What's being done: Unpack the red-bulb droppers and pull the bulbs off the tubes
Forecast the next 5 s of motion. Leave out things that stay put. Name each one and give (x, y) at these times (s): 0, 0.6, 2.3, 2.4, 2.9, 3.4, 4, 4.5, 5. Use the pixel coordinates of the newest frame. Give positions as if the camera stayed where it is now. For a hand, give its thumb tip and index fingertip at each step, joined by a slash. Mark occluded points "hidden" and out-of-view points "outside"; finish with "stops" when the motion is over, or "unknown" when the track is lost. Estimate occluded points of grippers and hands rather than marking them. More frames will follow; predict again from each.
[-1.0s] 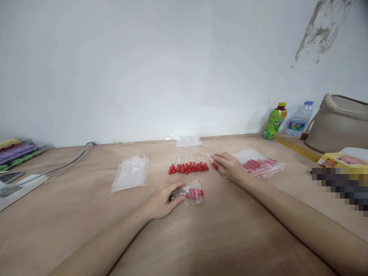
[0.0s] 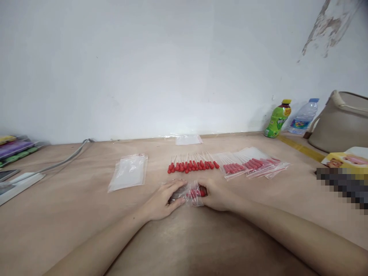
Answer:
clear zip bag: (186, 195) (189, 194) (129, 170) (129, 171) (124, 180) stops
clear zip bag: (232, 166) (232, 166) (232, 166) (232, 166) (232, 166) (232, 166) (229, 168) (236, 163) (219, 170)
bunch of red-bulb droppers: (198, 192) (206, 179) (174, 168) (174, 168) (175, 167) (175, 167) hidden hidden hidden
left hand: (184, 200)/(187, 182) (184, 201)/(188, 182) (123, 174)/(121, 167) (124, 175)/(123, 171) (164, 165)/(164, 162) (174, 174)/(172, 162) (172, 176)/(170, 162) (171, 173)/(169, 161) (169, 172)/(167, 160)
right hand: (194, 201)/(197, 196) (206, 173)/(202, 175) (170, 177)/(169, 164) (172, 174)/(172, 164) (222, 167)/(222, 166) (226, 173)/(227, 166) (227, 179)/(225, 167) (240, 162)/(233, 165) (234, 156)/(235, 157)

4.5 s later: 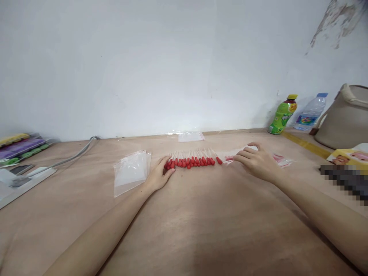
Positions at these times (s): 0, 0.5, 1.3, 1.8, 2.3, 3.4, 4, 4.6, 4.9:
clear zip bag: (237, 159) (220, 164) (180, 203) stops
left hand: (173, 169)/(172, 157) (172, 168)/(170, 156) (182, 196)/(190, 186) (193, 202)/(201, 192) (194, 202)/(201, 191) (193, 195)/(202, 195) (195, 196)/(197, 195) (193, 190)/(198, 190) (193, 191)/(199, 191)
right hand: (242, 158)/(235, 161) (235, 151)/(236, 153) (209, 195)/(205, 196) (205, 195)/(202, 197) (204, 196)/(204, 197) (204, 199)/(205, 201) (203, 199)/(203, 199) (204, 196)/(204, 197) (202, 195)/(204, 195)

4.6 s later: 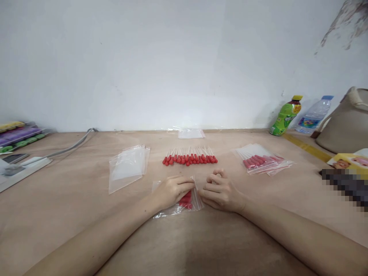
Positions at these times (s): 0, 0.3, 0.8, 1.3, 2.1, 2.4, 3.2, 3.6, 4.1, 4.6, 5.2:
clear zip bag: (178, 198) (177, 197) (177, 198) (177, 196) (177, 196) (179, 193) (185, 187) (185, 185) stops
bunch of red-bulb droppers: hidden hidden hidden hidden hidden hidden hidden (192, 180) (211, 164) (197, 147) (203, 156)
left hand: (191, 187)/(196, 188) (190, 188)/(197, 188) (190, 188)/(197, 189) (189, 189)/(193, 192) (191, 190)/(190, 193) (184, 183)/(191, 183) (182, 194)/(183, 175) (183, 192)/(184, 175) (182, 192)/(183, 174) (183, 191)/(183, 176) (184, 191)/(184, 177)
right hand: (202, 193)/(202, 194) (200, 192)/(202, 193) (200, 193)/(198, 194) (200, 193)/(201, 196) (199, 190)/(200, 193) (202, 188)/(199, 192) (195, 186)/(196, 187) (192, 188)/(188, 180) (214, 165)/(209, 164) (196, 147)/(191, 146) (198, 156)/(195, 155)

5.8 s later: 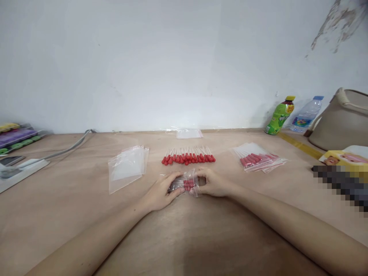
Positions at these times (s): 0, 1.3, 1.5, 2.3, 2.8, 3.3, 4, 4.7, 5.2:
bunch of red-bulb droppers: (190, 185) (202, 180) (205, 176) (220, 161) (207, 146) (203, 146) (202, 155) (200, 157) (203, 157)
left hand: (183, 189)/(184, 174) (184, 191)/(184, 175) (184, 191)/(185, 176) (184, 193)/(191, 179) (185, 195)/(193, 184) (185, 195)/(192, 184) unknown
right hand: (192, 193)/(190, 186) (203, 190)/(203, 182) (204, 185)/(203, 178) (218, 161)/(217, 164) (206, 147)/(201, 147) (202, 146)/(199, 144) (196, 155)/(195, 152) (200, 151)/(195, 152) (199, 190)/(192, 181)

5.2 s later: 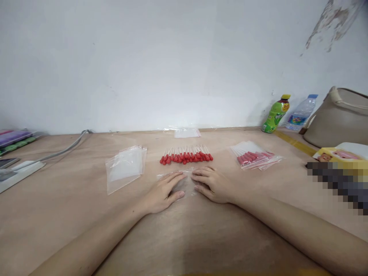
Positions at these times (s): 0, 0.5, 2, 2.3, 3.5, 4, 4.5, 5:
clear zip bag: (183, 184) (175, 195) (130, 163) (124, 167) stops
clear zip bag: (246, 155) (246, 155) (221, 156) (185, 200) (184, 197) (180, 190) stops
left hand: (183, 192)/(187, 175) (172, 179)/(168, 181) (130, 158)/(131, 154) (168, 177)/(173, 169) (187, 208)/(193, 184) (195, 198)/(198, 176) stops
right hand: (197, 189)/(190, 180) (201, 188)/(194, 180) (226, 143)/(226, 149) (179, 183)/(180, 184) (273, 148)/(279, 149) (200, 185)/(200, 187) (200, 187)/(198, 185) (200, 186)/(196, 188)

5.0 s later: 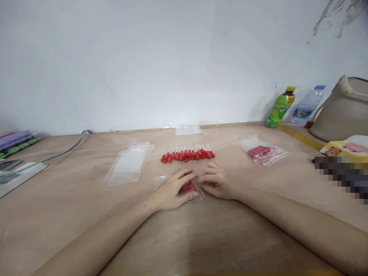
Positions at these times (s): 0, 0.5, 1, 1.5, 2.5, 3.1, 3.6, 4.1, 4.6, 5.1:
clear zip bag: (180, 188) (179, 191) (177, 185) (183, 184) stops
bunch of red-bulb droppers: hidden hidden hidden (188, 179) (205, 172) (224, 144) (215, 153) (219, 153) stops
bunch of red-bulb droppers: hidden hidden hidden (189, 189) (190, 185) (191, 185) (191, 185) (191, 185) (190, 186) (200, 173)
left hand: (197, 195)/(199, 175) (193, 182)/(197, 183) (182, 172)/(190, 173) (183, 195)/(183, 173) (184, 192)/(184, 175) stops
right hand: (202, 184)/(198, 185) (203, 181)/(201, 186) (202, 187)/(201, 189) (193, 181)/(195, 182) (207, 171)/(206, 167) (223, 147)/(219, 142) (217, 154)/(209, 149) (216, 155)/(213, 148) (192, 190)/(193, 185) (198, 176)/(198, 175)

